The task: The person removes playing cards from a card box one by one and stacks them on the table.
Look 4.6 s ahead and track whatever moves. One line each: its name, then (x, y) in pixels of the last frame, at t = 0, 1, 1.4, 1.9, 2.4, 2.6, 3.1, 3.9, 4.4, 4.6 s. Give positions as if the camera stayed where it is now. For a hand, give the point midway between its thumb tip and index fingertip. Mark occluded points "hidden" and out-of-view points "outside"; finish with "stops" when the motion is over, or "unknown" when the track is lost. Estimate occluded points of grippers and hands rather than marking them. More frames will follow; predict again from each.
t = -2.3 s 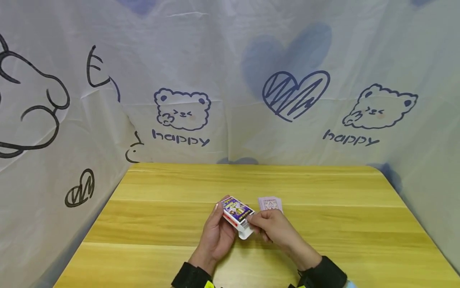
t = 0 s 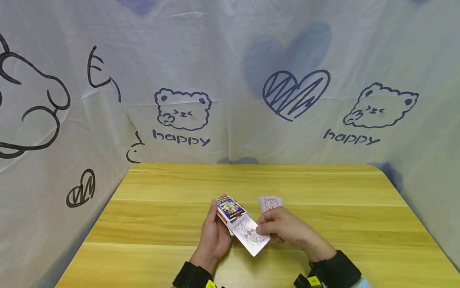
pink-backed playing card: (250, 234) (274, 206) (273, 210) (272, 203) stops
right hand: (255, 226) (278, 204) (279, 210) (278, 209) (258, 212) (250, 220) (248, 219) (250, 218) stops

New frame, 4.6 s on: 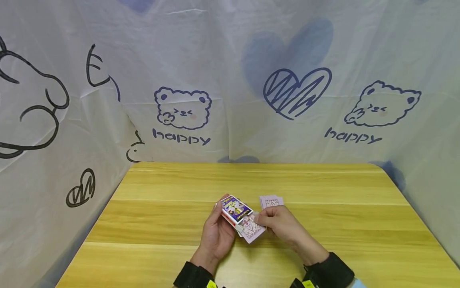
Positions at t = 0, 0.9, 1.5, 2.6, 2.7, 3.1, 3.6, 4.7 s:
purple playing card box: (235, 210) (226, 214) (229, 214) (232, 215) (234, 215) (242, 214) stops
pink-backed playing card: (250, 228) (260, 210) (274, 204) stops
right hand: (253, 219) (266, 207) (278, 202) (272, 206) (267, 207) (255, 217) stops

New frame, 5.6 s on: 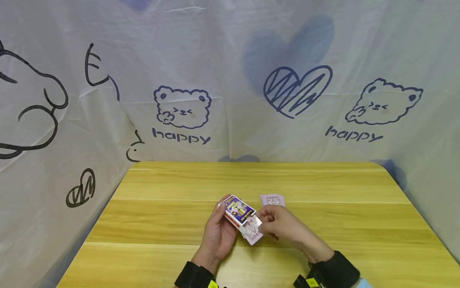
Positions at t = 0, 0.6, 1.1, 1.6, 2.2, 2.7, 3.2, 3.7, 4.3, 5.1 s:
pink-backed playing card: (251, 229) (252, 230) (254, 231) (256, 222) (259, 212) (269, 205) (276, 204) (276, 208) (273, 201) (273, 201)
right hand: (255, 222) (256, 223) (257, 222) (260, 215) (263, 209) (273, 203) (280, 202) (280, 208) (265, 207) (251, 223)

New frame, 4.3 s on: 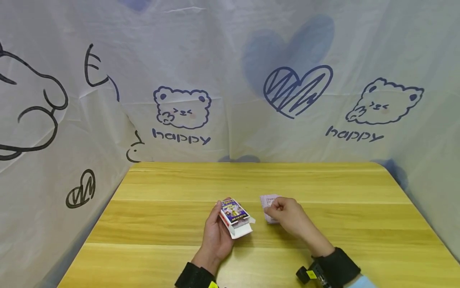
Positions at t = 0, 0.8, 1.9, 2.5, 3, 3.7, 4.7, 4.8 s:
right hand: (265, 208) (251, 223) (255, 218) (255, 214) (255, 215) (254, 219) stops

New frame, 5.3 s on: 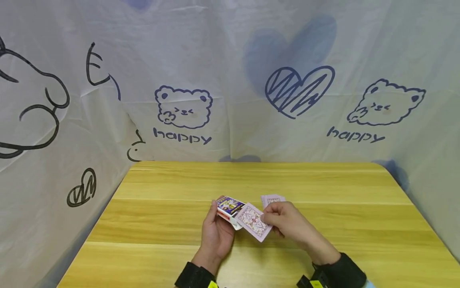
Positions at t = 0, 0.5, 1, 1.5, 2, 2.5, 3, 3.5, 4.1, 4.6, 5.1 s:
purple playing card box: (230, 209) (228, 213) (229, 214) (229, 215) (231, 214) (237, 213) (243, 214) (242, 213) (242, 213) (242, 212) (236, 210)
pink-backed playing card: (254, 222) (261, 204) (278, 202) stops
left hand: (218, 196) (218, 196) (219, 196) (219, 197) (220, 197) (225, 198) (228, 197) (227, 197) (228, 197) (227, 196) (223, 196)
right hand: (259, 216) (265, 201) (281, 201) (282, 209) (274, 205) (250, 223) (252, 219) stops

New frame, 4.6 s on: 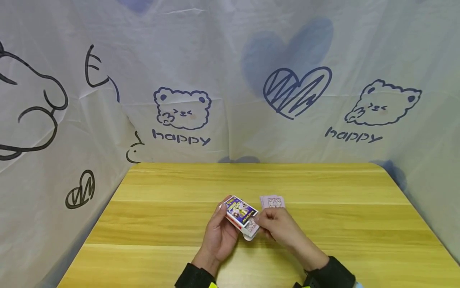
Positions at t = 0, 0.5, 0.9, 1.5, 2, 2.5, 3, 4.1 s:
purple playing card box: (241, 213) (235, 211) (233, 210) (226, 213) (226, 214) (226, 214) (226, 214) (236, 212)
pink-backed playing card: (251, 226) (252, 231) (253, 232) (262, 209) (282, 192) (277, 204) (276, 208) (274, 205)
left hand: (226, 197) (222, 197) (220, 196) (215, 196) (216, 198) (216, 197) (218, 197) (222, 196)
right hand: (254, 219) (253, 221) (256, 224) (266, 205) (284, 194) (282, 205) (281, 209) (250, 224)

